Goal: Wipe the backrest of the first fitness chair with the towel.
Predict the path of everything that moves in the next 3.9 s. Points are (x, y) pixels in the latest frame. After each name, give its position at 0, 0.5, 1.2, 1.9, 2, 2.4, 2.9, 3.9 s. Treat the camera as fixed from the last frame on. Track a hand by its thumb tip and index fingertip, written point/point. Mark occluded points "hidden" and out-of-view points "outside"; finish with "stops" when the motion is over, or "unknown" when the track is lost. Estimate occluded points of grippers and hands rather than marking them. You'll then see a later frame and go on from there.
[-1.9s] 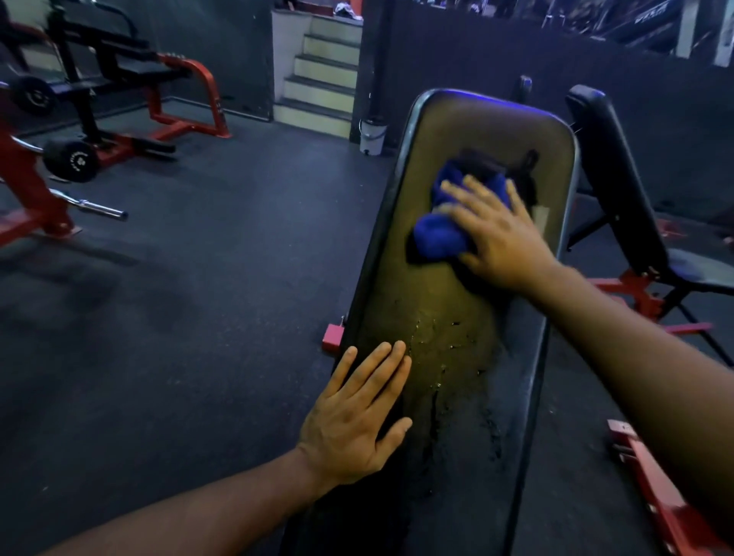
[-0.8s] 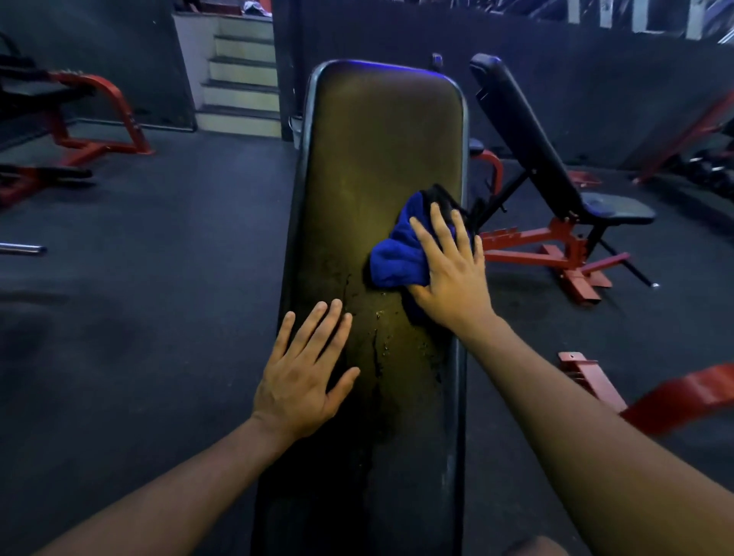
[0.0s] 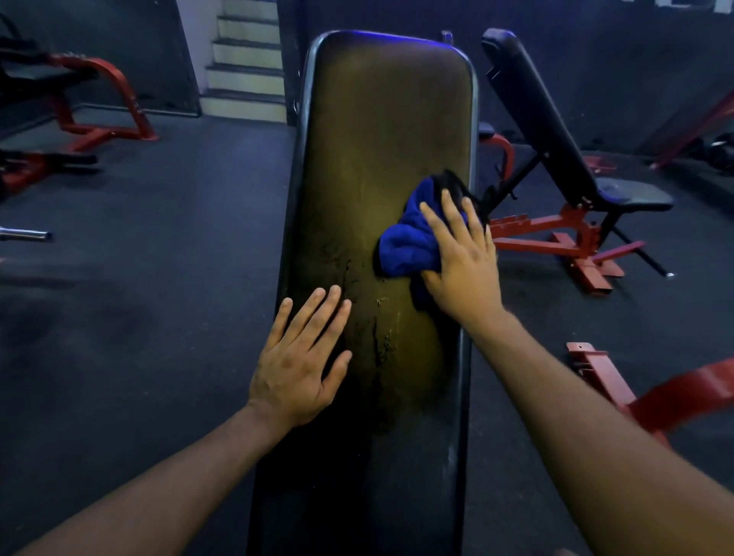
blue and black towel: (427, 227) (439, 306) (315, 234) (306, 232) (290, 284) (351, 258) (422, 350) (406, 476)
left hand: (345, 348)/(341, 301) (324, 433)/(301, 379) (328, 464)/(299, 408) (330, 465)/(302, 408) (329, 467)/(302, 410) (328, 468)/(300, 412) (323, 467)/(305, 411) (352, 307)/(357, 261)
right hand: (418, 276)/(426, 215) (458, 336)/(432, 269) (297, 295)/(282, 237) (300, 289)/(274, 232) (301, 338)/(267, 288) (344, 313)/(318, 257) (425, 390)/(422, 327) (406, 519)/(389, 440)

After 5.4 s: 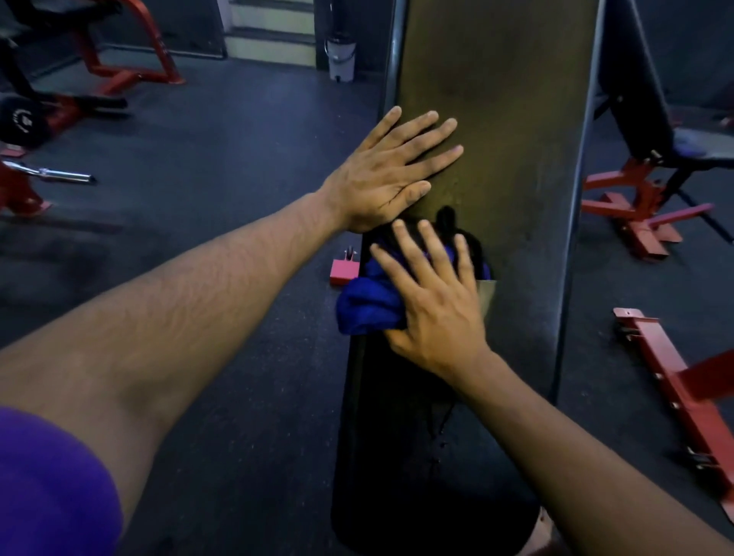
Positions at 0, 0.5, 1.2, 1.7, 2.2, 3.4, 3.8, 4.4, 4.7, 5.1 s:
blue and black towel: (407, 281) (439, 313) (418, 357) (534, 394) (460, 442) (463, 482) (504, 475) (335, 552) (473, 543) outside
left hand: (425, 179)/(450, 144) (426, 184)/(448, 145) (425, 185)/(450, 149) (463, 342)/(499, 306) (461, 335)/(487, 303) (475, 369)/(499, 329) (477, 418)/(501, 375) (477, 417)/(504, 375) stops
right hand: (381, 323)/(384, 253) (443, 351)/(422, 283) (417, 394)/(375, 336) (532, 442)/(526, 361) (415, 494)/(417, 411) (466, 525)/(456, 446) (477, 511)/(518, 467) outside/(347, 521) outside/(477, 526) (545, 541)/(558, 545)

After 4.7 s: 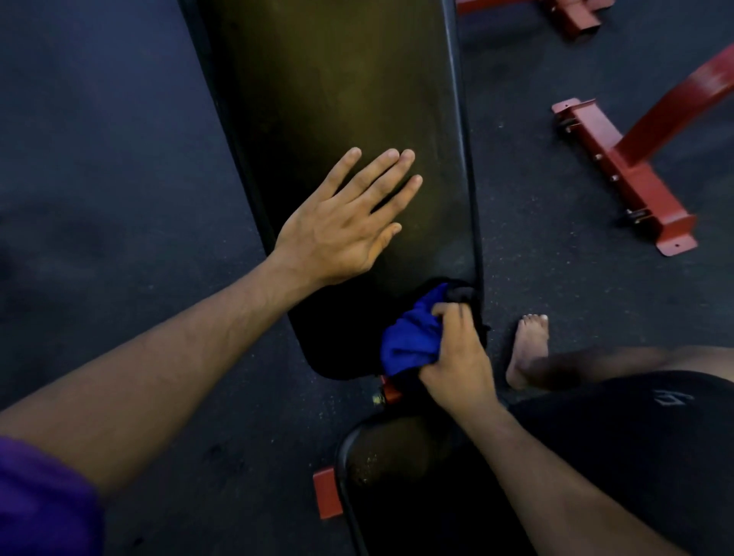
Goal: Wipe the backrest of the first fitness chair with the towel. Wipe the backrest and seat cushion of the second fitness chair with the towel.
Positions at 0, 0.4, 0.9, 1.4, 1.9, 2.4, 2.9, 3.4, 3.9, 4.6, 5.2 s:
blue and black towel: (427, 330) (486, 324) (514, 273) (570, 77) hidden hidden hidden hidden hidden hidden hidden
left hand: (394, 221)/(411, 171) (395, 222)/(410, 169) (400, 175)/(396, 111) (412, 118)/(392, 51) outside unknown
right hand: (419, 360)/(425, 316) (485, 305)/(502, 306) (509, 250)/(523, 233) (567, 64)/(548, 60) unknown

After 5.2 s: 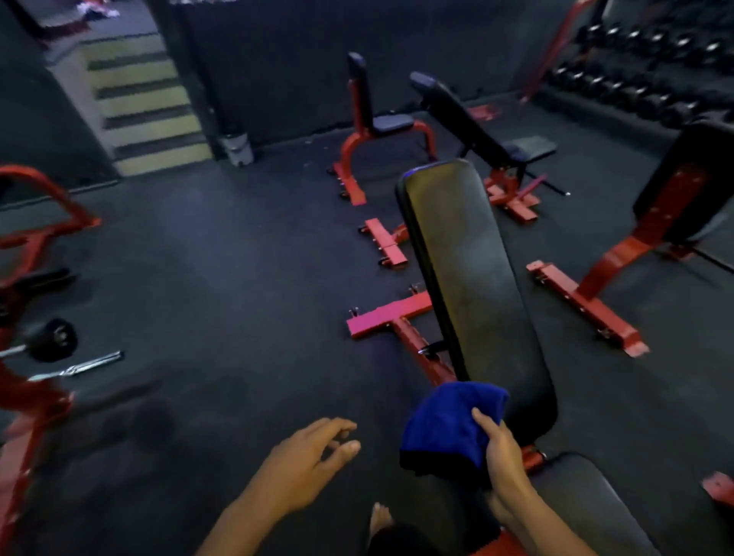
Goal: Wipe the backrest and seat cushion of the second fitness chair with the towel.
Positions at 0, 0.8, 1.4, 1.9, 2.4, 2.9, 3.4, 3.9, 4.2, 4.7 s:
blue and black towel: (452, 430) (426, 285) (421, 268) (429, 274) (445, 300) (442, 294) (407, 287) (444, 314) (469, 370) (453, 332)
left hand: (359, 443)/(363, 425) (377, 224)/(391, 219) (414, 218)/(435, 229) (411, 219)/(427, 233) (413, 219)/(428, 233) (413, 220)/(428, 234) (411, 222)/(425, 236) (461, 302)/(480, 317) (464, 312)/(481, 327) (463, 313)/(480, 329)
right hand: (470, 412)/(469, 402) (438, 273)/(446, 277) (432, 262)/(436, 280) (432, 258)/(432, 280) (444, 291)/(448, 311) (442, 286)/(447, 306) (410, 285)/(418, 301) (448, 306)/(451, 327) (475, 363)/(477, 384) (456, 321)/(464, 342)

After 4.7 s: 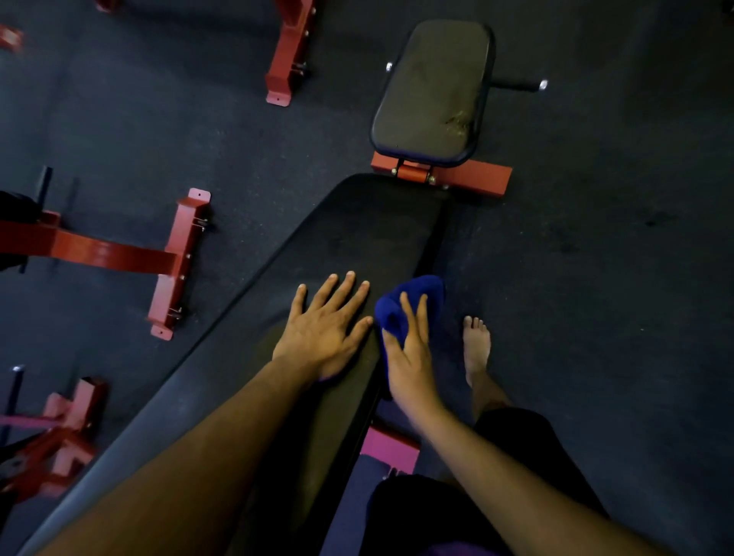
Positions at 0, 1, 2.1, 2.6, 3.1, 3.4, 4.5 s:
blue and black towel: (406, 307) (432, 239) (446, 187) (484, 197) (415, 174) (351, 168) (372, 152)
left hand: (369, 317)/(365, 279) (411, 239)/(404, 211) (414, 234)/(406, 205) (412, 233)/(403, 205) (405, 223)/(384, 201) stops
right hand: (387, 317)/(406, 283) (418, 240)/(430, 219) (440, 183)/(439, 179) (478, 171)/(480, 172) (408, 173)/(412, 171) (350, 167)/(357, 165) (364, 149)/(372, 147)

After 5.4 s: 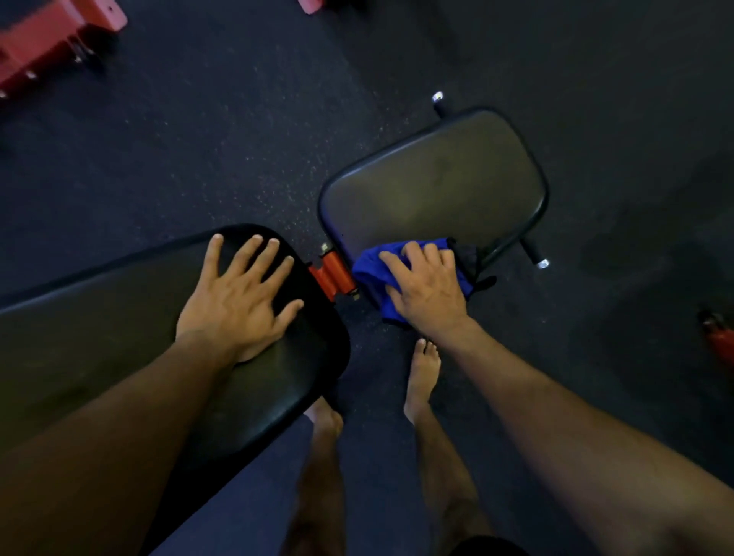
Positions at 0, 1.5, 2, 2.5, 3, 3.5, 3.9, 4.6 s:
blue and black towel: (411, 273) (401, 260) (386, 233) (459, 256) (532, 172) (538, 195) (492, 227) (497, 201)
left hand: (299, 297)/(287, 253) (299, 298)/(287, 253) (300, 297)/(286, 255) (396, 200)/(369, 160) (409, 196)/(381, 156) (407, 194)/(383, 156) (390, 209)/(369, 162) (361, 258)/(351, 208)
right hand: (390, 281)/(392, 248) (397, 291)/(365, 275) (393, 253)/(362, 223) (428, 277)/(434, 236) (530, 190)/(545, 163) (522, 216)/(514, 181) (475, 248)/(461, 213) (456, 223)/(457, 181)

